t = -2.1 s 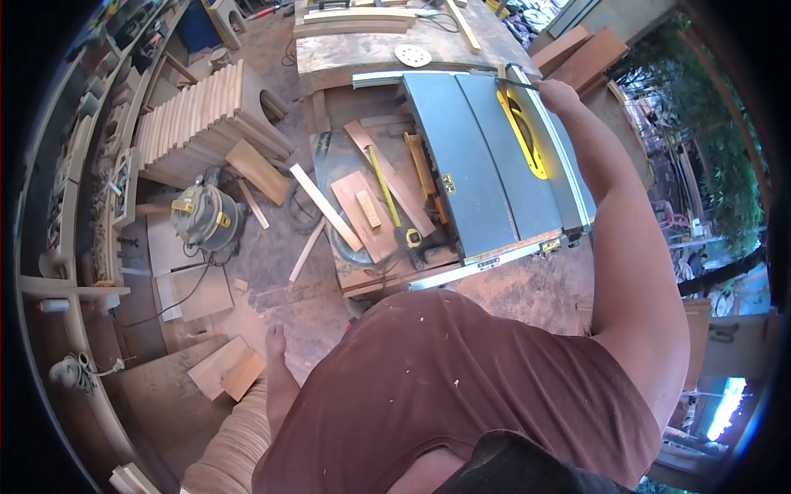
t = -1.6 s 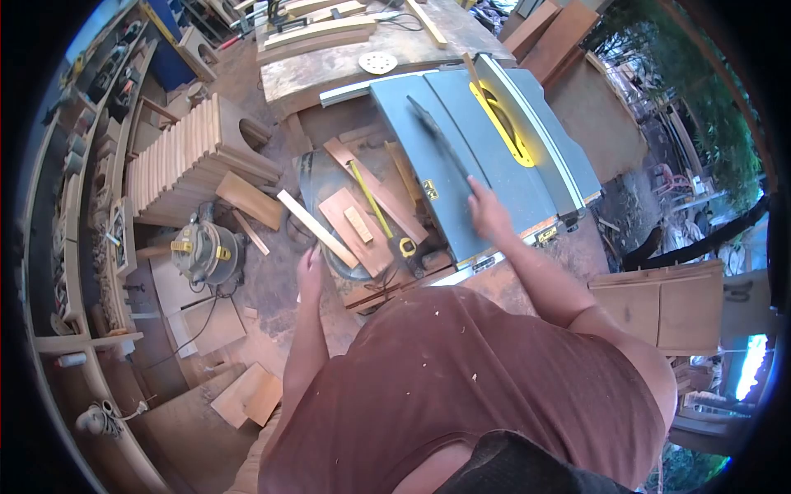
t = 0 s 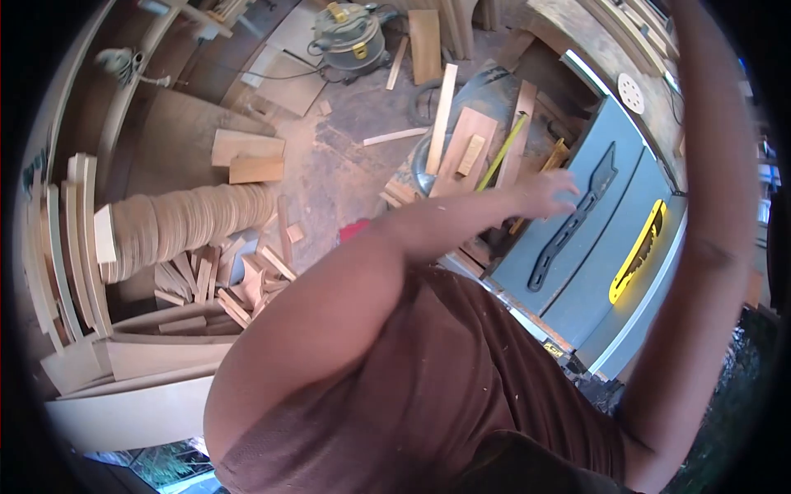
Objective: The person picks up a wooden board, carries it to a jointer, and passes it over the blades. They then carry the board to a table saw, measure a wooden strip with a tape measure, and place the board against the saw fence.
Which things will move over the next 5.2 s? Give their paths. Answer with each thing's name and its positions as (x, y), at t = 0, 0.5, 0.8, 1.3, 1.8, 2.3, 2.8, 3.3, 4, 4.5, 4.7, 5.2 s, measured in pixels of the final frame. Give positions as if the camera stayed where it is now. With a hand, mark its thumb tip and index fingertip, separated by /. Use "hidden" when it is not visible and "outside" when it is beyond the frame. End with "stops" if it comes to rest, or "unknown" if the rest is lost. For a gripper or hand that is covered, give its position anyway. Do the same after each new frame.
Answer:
wide light wooden board: (425, 47) (425, 47) (425, 47) (425, 47) (429, 48) (421, 59) (368, 26) (408, 134) (414, 229) (406, 351) (429, 375) (470, 412)
narrow tan wooden offcut: hidden (270, 67) (316, 73) (316, 73) (316, 73) (316, 73) (316, 73) hidden hidden hidden hidden hidden

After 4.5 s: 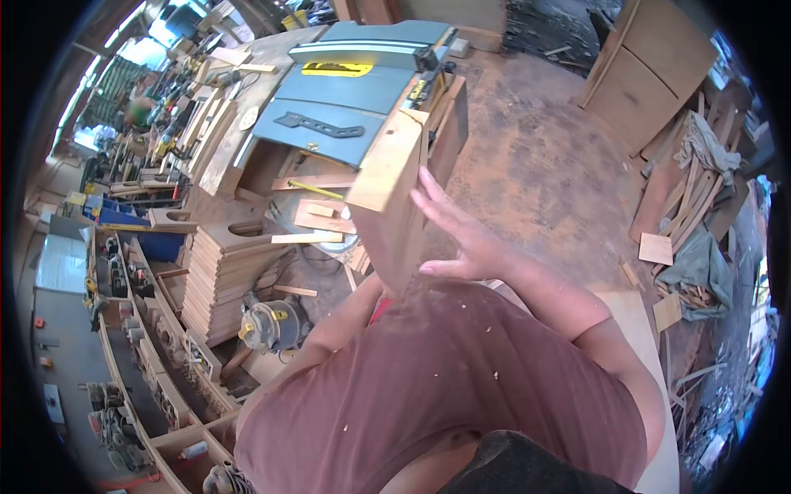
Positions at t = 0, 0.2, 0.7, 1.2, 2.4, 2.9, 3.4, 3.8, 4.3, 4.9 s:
wide light wooden board: (393, 204) (416, 175) (525, 125) (584, 93) (476, 17) (400, 6) (316, 12) (265, 21) (231, 30) (211, 46)
right hand: (423, 266)/(415, 183) (467, 254)/(454, 190) (557, 117)/(549, 116) (597, 67)/(592, 71) (500, 2)/outside outside outside (326, 1)/(329, 2) (266, 13)/(269, 13) (259, 21)/(261, 22)

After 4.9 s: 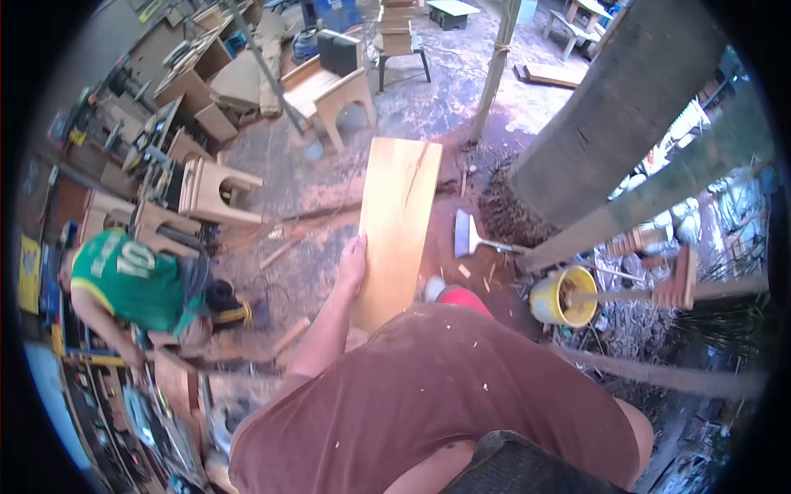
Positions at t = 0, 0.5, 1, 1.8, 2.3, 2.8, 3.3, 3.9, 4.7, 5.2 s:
wide light wooden board: (395, 232) (408, 64) (462, 7) outside outside outside outside outside stops
left hand: (361, 231)/(372, 235) (388, 60)/(392, 71) outside/(453, 6) outside outside (381, 5)/(381, 9) outside outside outside outside
right hand: (537, 359)/(539, 348) (468, 73)/(469, 69) (476, 19)/(483, 21) outside outside outside outside outside stops

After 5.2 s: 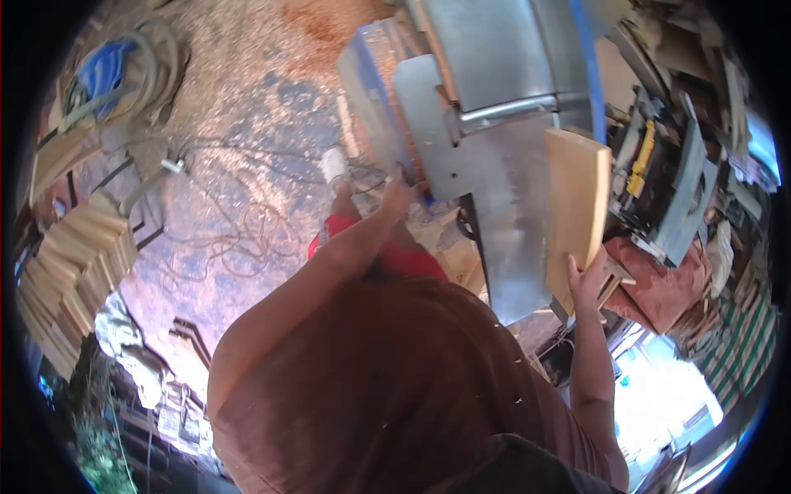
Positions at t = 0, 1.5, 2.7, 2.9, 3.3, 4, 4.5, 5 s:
wide light wooden board: (577, 212) (539, 234) (583, 245) (592, 260) (518, 305) (575, 215) stops
left hand: (427, 182)/(400, 165) (419, 182)/(414, 174) (480, 282)/(488, 249) (558, 301)/(565, 226) (512, 283)/(535, 243) (404, 186)/(403, 190) (427, 188)/(403, 170) (434, 189)/(404, 163)
right hand: (573, 254)/(594, 238) (547, 291)/(566, 270) (602, 272)/(603, 256) (622, 267)/(616, 251) (600, 309)/(644, 312) (575, 247)/(597, 241) stops

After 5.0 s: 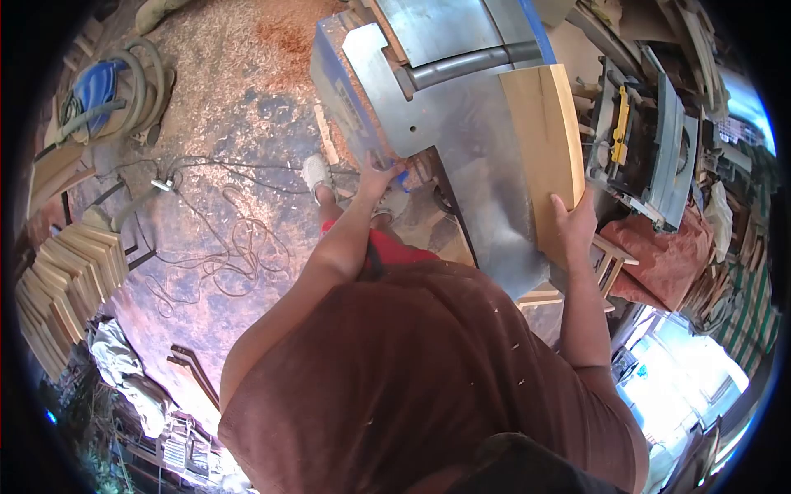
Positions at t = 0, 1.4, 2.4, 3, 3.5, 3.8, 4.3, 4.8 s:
wide light wooden board: (548, 158) (543, 141) (561, 167) (555, 131) (543, 77) (532, 53) outside outside
left hand: (404, 162)/(373, 145) (573, 174)/(539, 138) (580, 182)/(540, 134) (564, 118)/(543, 83) (555, 62)/(529, 37) (546, 34)/(521, 12) outside outside
right hand: (554, 196)/(579, 185) (557, 197)/(578, 185) (566, 250)/(590, 225) (564, 211)/(592, 183) (558, 159)/(586, 126) (551, 132)/(579, 97) (536, 75)/(560, 36) (507, 16)/outside

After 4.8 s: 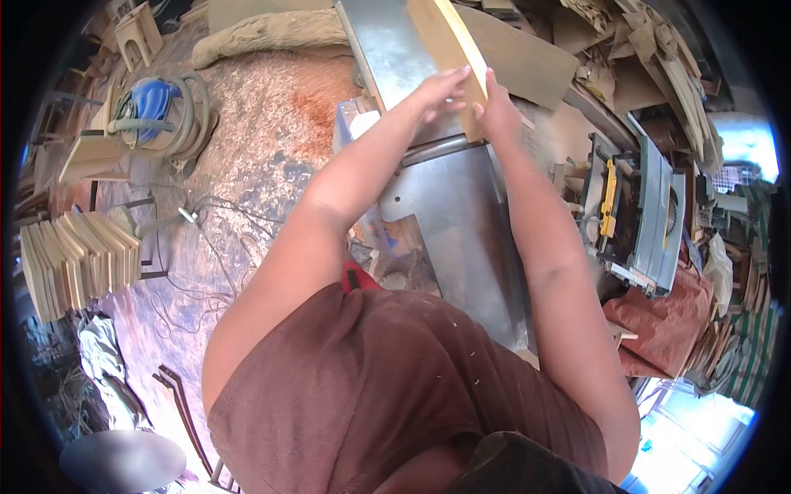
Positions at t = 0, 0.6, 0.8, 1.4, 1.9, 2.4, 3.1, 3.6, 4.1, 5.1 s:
wide light wooden board: (452, 59) (449, 36) (498, 123) (535, 285) (523, 249) (516, 227) (513, 229) (518, 225) (519, 236) (516, 219)
left hand: (468, 66)/(467, 70) (308, 195)/(322, 187) (383, 152)/(402, 146) (527, 267)/(524, 252) (543, 236)/(523, 215) (527, 221)/(496, 203) (520, 239)/(496, 207) (537, 235)/(496, 206) (534, 238)/(503, 201) (531, 209)/(497, 173)
right hand: (475, 103)/(491, 68) (484, 60)/(482, 58) (547, 201)/(525, 185) (540, 356)/(555, 331) (532, 311)/(553, 295) (527, 302)/(550, 280) (527, 307)/(551, 284) (527, 302)/(553, 275) (534, 305)/(546, 279) (530, 281)/(543, 255)

